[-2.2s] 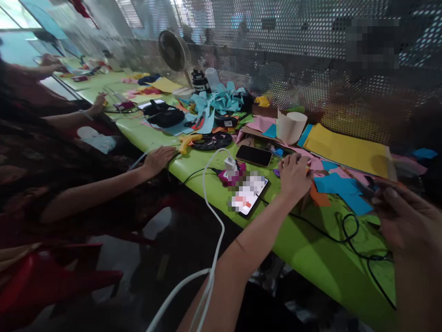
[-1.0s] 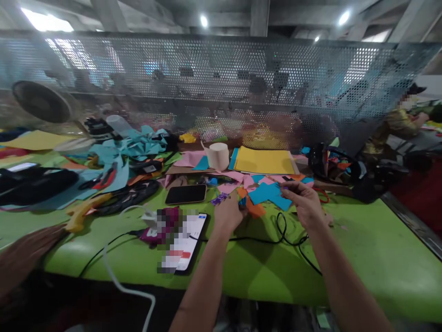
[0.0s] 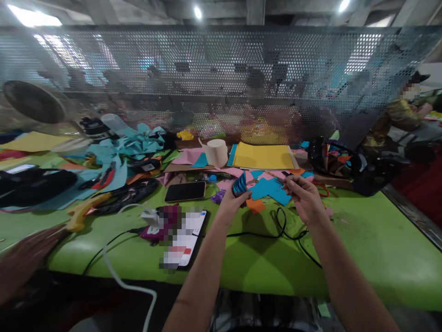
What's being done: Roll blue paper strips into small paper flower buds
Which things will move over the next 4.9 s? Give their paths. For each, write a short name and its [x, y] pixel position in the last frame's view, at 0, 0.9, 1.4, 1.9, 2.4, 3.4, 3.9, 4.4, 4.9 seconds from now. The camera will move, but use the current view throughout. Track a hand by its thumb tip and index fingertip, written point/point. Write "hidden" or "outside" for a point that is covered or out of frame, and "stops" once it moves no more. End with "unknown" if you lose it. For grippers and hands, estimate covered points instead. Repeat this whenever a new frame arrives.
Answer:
blue paper spiral bud: [239, 186] [246, 188] [244, 187] [245, 187] [245, 187] [252, 190] [253, 191] stops
left hand: [254, 191]/[246, 186] [260, 199]/[255, 184] [260, 196]/[254, 183] [259, 197]/[253, 183] [260, 197]/[255, 186] [261, 204]/[259, 191] [262, 205]/[260, 191] [262, 204]/[259, 191] [266, 207]/[261, 192]
right hand: [287, 182]/[286, 182] [285, 184]/[284, 177] [288, 181]/[286, 182] [286, 185]/[289, 183] [286, 183]/[287, 181] [284, 185]/[288, 182] [294, 176]/[289, 183] [287, 183]/[286, 178] [285, 184]/[286, 179]

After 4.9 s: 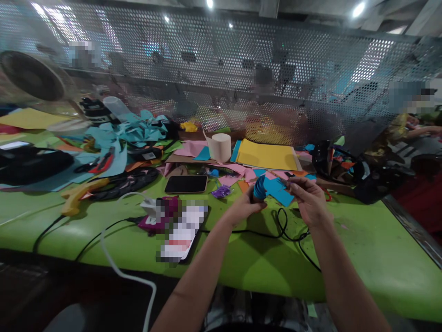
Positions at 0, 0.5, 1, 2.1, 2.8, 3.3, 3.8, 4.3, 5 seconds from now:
blue paper spiral bud: [259, 190] [272, 200] [273, 200] [273, 199] [273, 198] [275, 204] [272, 197] stops
left hand: [270, 206]/[265, 190] [280, 217]/[280, 196] [282, 218]/[281, 195] [280, 217]/[279, 200] [283, 218]/[280, 197] [282, 225]/[278, 216] [283, 218]/[279, 202] [280, 214]/[276, 200] [283, 217]/[281, 201]
right hand: [292, 184]/[292, 180] [287, 186]/[289, 181] [285, 186]/[287, 181] [283, 187]/[284, 182] [286, 184]/[284, 178] [286, 190]/[284, 186] [285, 187]/[282, 179] [280, 186]/[283, 185] [284, 186]/[282, 179]

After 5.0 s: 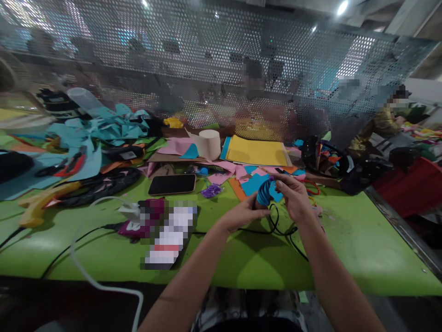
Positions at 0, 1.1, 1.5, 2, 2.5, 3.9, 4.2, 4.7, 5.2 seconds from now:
blue paper spiral bud: [264, 194] [266, 195] [265, 194] [244, 189] hidden hidden hidden hidden hidden
crumpled purple paper bunch: [211, 191] [211, 191] [211, 191] [211, 191] hidden [256, 194] [257, 195] [254, 194] [252, 196]
left hand: [274, 214]/[272, 197] [274, 216]/[273, 197] [274, 213]/[270, 196] [248, 193]/[243, 195] [222, 188]/[217, 182] [257, 188]/[253, 186] [258, 189]/[253, 188] [263, 197]/[262, 185] [258, 189]/[253, 189]
right hand: [275, 183]/[273, 176] [271, 185]/[273, 180] [270, 184]/[271, 181] [286, 173]/[279, 172] [287, 174]/[282, 172] [265, 189]/[261, 183] [263, 190]/[262, 187] [265, 190]/[263, 192] [262, 192]/[260, 193]

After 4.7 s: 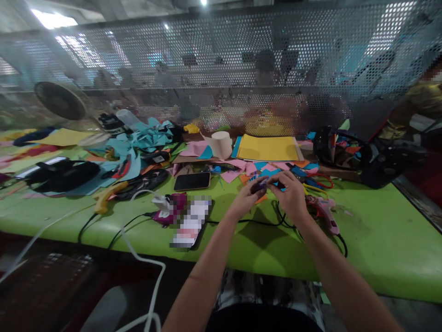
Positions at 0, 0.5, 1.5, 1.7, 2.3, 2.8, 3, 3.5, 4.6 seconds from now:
left hand: [268, 190]/[268, 179] [263, 182]/[259, 183] [263, 186]/[261, 185] [263, 188]/[261, 186] [259, 191]/[259, 185] [264, 190]/[263, 183] [263, 190]/[260, 183] [261, 188]/[258, 182] [260, 184]/[256, 184]
right hand: [269, 183]/[267, 185] [266, 185]/[264, 186] [265, 189]/[260, 182] [264, 192]/[258, 184] [264, 190]/[263, 191] [265, 187]/[264, 186] [264, 187]/[266, 185] [270, 182]/[271, 180] [268, 185]/[270, 182]

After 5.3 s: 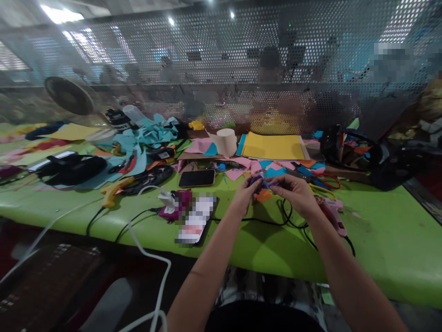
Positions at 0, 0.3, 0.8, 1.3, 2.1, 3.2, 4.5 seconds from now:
crumpled purple paper bunch: [256, 182] [256, 183] [236, 179] [221, 176] stops
small dark purple paper strip: [271, 184] [269, 185] [276, 181] [272, 180] [258, 196] hidden hidden
left hand: [264, 180]/[261, 179] [265, 181]/[263, 178] [235, 174]/[230, 166] [273, 180]/[275, 175] [254, 196]/[258, 203] [244, 214]/[260, 188] [257, 212]/[267, 187]
right hand: [270, 189]/[270, 185] [269, 189]/[269, 187] [274, 182]/[275, 180] [269, 188]/[268, 187] [260, 205]/[264, 200] [239, 256]/[241, 201] unknown

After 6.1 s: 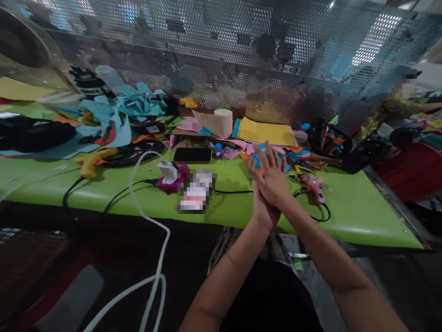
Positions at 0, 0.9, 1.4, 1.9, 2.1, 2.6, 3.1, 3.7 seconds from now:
small dark purple paper strip: hidden hidden hidden [260, 194] [260, 192] [259, 188] [282, 171] [280, 171]
right hand: [248, 172]/[252, 149] [247, 181]/[247, 157] [244, 183]/[243, 161] [256, 169]/[252, 154] [242, 184]/[237, 170] [261, 191]/[259, 189] [284, 174]/[285, 174] [282, 171]/[283, 171]

